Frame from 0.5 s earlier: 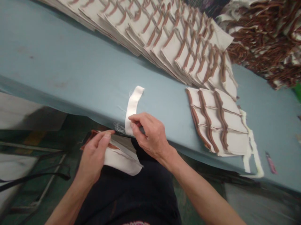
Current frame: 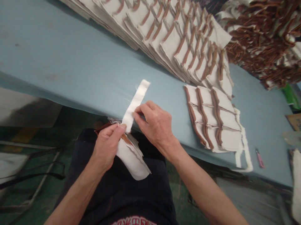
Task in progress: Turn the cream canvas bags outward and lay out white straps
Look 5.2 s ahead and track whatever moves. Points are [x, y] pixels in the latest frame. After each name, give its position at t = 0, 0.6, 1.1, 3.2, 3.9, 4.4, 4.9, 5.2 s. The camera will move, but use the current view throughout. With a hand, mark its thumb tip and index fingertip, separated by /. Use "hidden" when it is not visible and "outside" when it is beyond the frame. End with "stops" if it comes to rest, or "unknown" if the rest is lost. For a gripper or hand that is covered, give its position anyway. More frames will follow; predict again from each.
cream canvas bag with brown lining: [128, 153] [130, 153] [131, 150] [107, 138] [80, 126] [128, 211] outside outside
white fabric strap: [135, 104] [141, 102] [141, 100] [145, 93] [124, 88] stops
white fabric strap: hidden hidden hidden [196, 82] [231, 80] [204, 116] [178, 197] outside
left hand: [130, 127]/[128, 133] [138, 121]/[132, 131] [136, 119]/[129, 134] [121, 99]/[111, 107] [82, 71]/[60, 66] [163, 173]/[153, 156] outside/[176, 186] outside
right hand: [137, 110]/[137, 114] [133, 124]/[133, 126] [138, 119]/[140, 128] [218, 61]/[226, 59] [278, 22]/[264, 51] [262, 18]/[276, 62] [209, 173]/[195, 178] [186, 177]/[176, 168]

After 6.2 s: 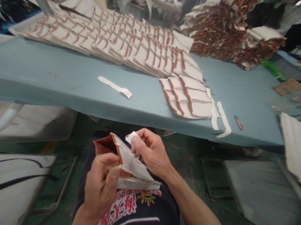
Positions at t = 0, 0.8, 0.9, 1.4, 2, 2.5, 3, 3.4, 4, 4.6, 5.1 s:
cream canvas bag with brown lining: [127, 166] [110, 166] [111, 166] [116, 169] [117, 167] [115, 167] [113, 165] [112, 164] [115, 162] [111, 159] [115, 162]
white fabric strap: [133, 139] [127, 160] [125, 161] [126, 164] [126, 156] [123, 154] [120, 152] [120, 151] [123, 151] [123, 153] [123, 157]
left hand: [115, 161]/[117, 161] [105, 173]/[109, 180] [109, 166]/[113, 171] [119, 154]/[126, 168] [119, 155]/[130, 155] [116, 156]/[125, 155] [120, 158]/[122, 158] [116, 156]/[123, 157] [118, 156]/[126, 157] [116, 157]/[122, 158] [114, 161]/[123, 163]
right hand: [128, 138]/[130, 144] [123, 158]/[127, 164] [122, 161]/[125, 168] [124, 164]/[128, 171] [126, 155]/[128, 163] [122, 155]/[123, 162] [121, 154]/[120, 159] [120, 154]/[121, 158] [122, 153]/[125, 158] [120, 155]/[128, 161] [118, 157]/[124, 160]

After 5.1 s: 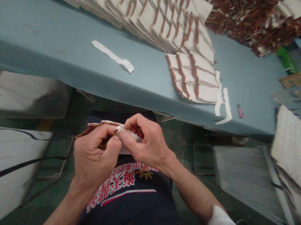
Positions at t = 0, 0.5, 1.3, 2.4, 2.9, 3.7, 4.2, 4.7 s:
cream canvas bag with brown lining: [114, 136] [118, 135] [124, 153] [123, 163] [121, 163] [114, 165] [120, 163] [123, 170]
white fabric strap: [123, 131] [123, 129] [134, 155] [134, 163] [124, 170] [124, 181] [124, 198] [123, 196]
left hand: [114, 135]/[123, 139] [117, 135]/[126, 139] [116, 139]/[121, 151] [108, 138]/[116, 140] [109, 145]/[122, 147] [109, 151]/[99, 163] [114, 159]/[95, 181] [103, 162]/[94, 183]
right hand: [119, 132]/[125, 135] [119, 131]/[128, 134] [119, 137]/[125, 132] [119, 138]/[138, 141] [122, 137]/[128, 144] [122, 150]/[125, 158] [120, 163]/[125, 169] [114, 163]/[122, 165]

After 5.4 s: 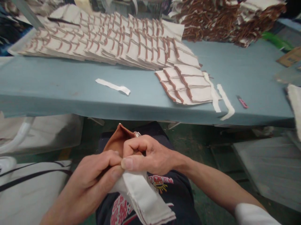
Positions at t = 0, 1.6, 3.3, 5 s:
cream canvas bag with brown lining: [136, 178] [133, 165] [130, 170] [120, 181]
white fabric strap: [142, 195] [95, 175] [117, 193] [91, 205]
left hand: [123, 165]/[117, 184] [92, 146]/[99, 136] [123, 145]/[126, 160] [108, 143]/[105, 156]
right hand: [111, 187]/[136, 168] [144, 143]/[151, 152] [129, 153]/[143, 148] [125, 154]/[129, 154]

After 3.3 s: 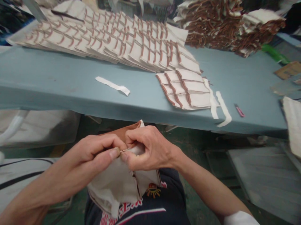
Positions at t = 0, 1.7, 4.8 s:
cream canvas bag with brown lining: [123, 175] [111, 186] [124, 172]
white fabric strap: [107, 199] [78, 211] [106, 208]
left hand: [118, 147]/[119, 163] [102, 145]/[98, 158] [122, 152]/[122, 158]
right hand: [124, 157]/[138, 152] [119, 158]/[123, 158] [134, 147]/[135, 154]

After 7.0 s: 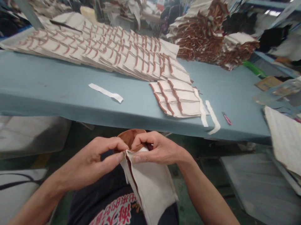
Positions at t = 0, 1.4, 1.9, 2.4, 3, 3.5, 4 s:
cream canvas bag with brown lining: [146, 178] [140, 179] [139, 180] [137, 179] [129, 176] [124, 186] [125, 186]
left hand: [123, 151]/[126, 162] [119, 149]/[119, 152] [121, 155]/[123, 167] [121, 159]/[128, 154] [119, 157]/[127, 167] [115, 164]/[116, 175] [115, 169]/[117, 179]
right hand: [127, 167]/[134, 156] [129, 153]/[133, 157] [128, 155]/[130, 159] [128, 164]/[134, 165] [123, 157]/[132, 157] [120, 168]/[131, 163] [117, 172]/[121, 170]

